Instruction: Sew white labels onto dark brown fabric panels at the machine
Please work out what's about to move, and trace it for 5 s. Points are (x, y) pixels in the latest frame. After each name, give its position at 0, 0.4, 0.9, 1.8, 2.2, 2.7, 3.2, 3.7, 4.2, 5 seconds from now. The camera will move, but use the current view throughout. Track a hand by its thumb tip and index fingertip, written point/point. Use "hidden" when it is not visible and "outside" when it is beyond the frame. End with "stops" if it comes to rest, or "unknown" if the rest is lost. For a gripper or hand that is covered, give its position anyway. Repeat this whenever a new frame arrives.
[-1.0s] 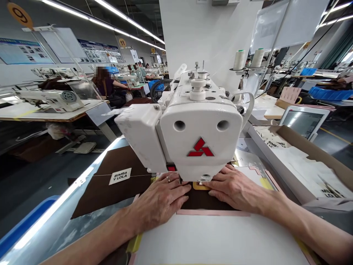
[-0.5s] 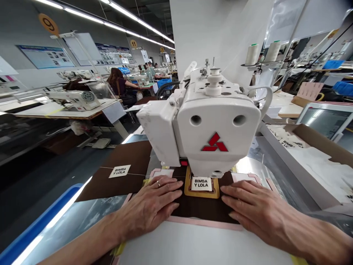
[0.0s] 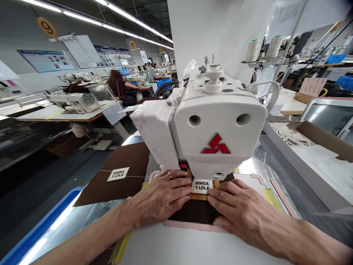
dark brown fabric panel: (197, 207) (200, 207) (209, 206) (209, 207) (208, 207) (215, 205) stops
left hand: (188, 198)/(196, 190) (195, 195)/(200, 193) (205, 204)/(214, 190) (203, 210)/(212, 196) (201, 206)/(210, 196) (200, 208)/(211, 192) stops
right hand: (213, 220)/(205, 201) (214, 218)/(206, 200) (217, 213)/(209, 197) (218, 207)/(212, 198) (213, 210)/(214, 203) (255, 228)/(242, 211) (259, 226)/(247, 214) (259, 226)/(246, 214) (259, 223)/(246, 213) (258, 222)/(247, 215)

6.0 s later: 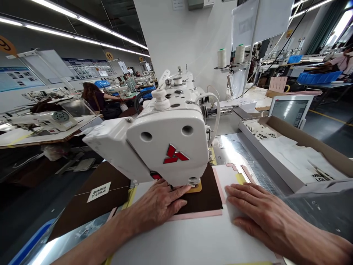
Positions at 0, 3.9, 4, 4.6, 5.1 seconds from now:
dark brown fabric panel: (197, 197) (98, 207) stops
small plain white backing piece: hidden hidden (248, 190) (191, 212) (199, 211)
right hand: (236, 219)/(225, 201) (275, 146)/(281, 161) (240, 186)/(249, 204) outside/(198, 223) (212, 261)/(201, 221)

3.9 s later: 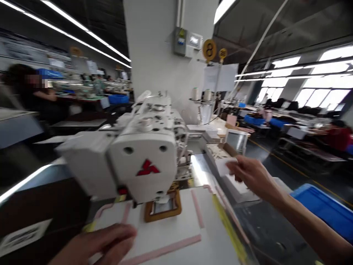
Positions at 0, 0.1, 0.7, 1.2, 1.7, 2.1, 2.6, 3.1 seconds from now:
small plain white backing piece: hidden (203, 203) (151, 237) (159, 236) (162, 219) (162, 216) (162, 213) (158, 212)
right hand: (222, 167)/(226, 179) (197, 199)/(203, 217) outside/(156, 248) outside/(159, 246) outside/(168, 229) outside/(168, 225) outside/(165, 231) outside/(155, 213)

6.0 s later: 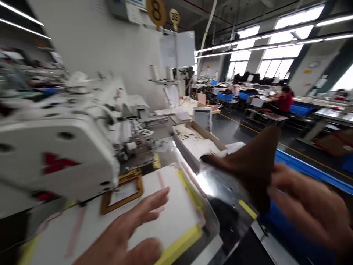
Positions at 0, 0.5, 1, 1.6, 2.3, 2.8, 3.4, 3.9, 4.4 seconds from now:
dark brown fabric panel: (251, 166) (195, 205) (114, 262) (128, 242) (119, 249) (120, 245) (117, 251) (114, 252) (123, 248)

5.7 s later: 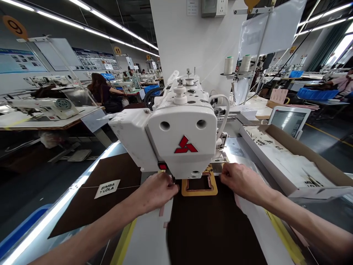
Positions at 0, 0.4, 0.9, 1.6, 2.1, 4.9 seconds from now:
dark brown fabric panel: (206, 221) (208, 220) (209, 220) (207, 218) (203, 217) (201, 204)
left hand: (176, 186)/(166, 192) (173, 183)/(166, 192) (168, 183)/(165, 191) (180, 233)/(184, 201) (175, 218)/(180, 196) (158, 239)/(172, 220)
right hand: (226, 175)/(229, 181) (226, 204)/(218, 192) (226, 203)/(216, 189) (226, 211)/(217, 194) (224, 206)/(217, 186) (248, 242)/(236, 219)

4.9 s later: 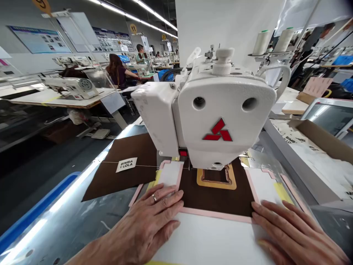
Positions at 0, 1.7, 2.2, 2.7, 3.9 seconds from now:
dark brown fabric panel: (214, 193) (229, 177) stops
white BIMBA Y LOLA label: hidden hidden hidden (277, 186) (213, 175)
right hand: (264, 239)/(253, 215) (291, 131)/(294, 128) (285, 128)/(287, 124) (277, 164)/(279, 172) (216, 167)/(214, 168)

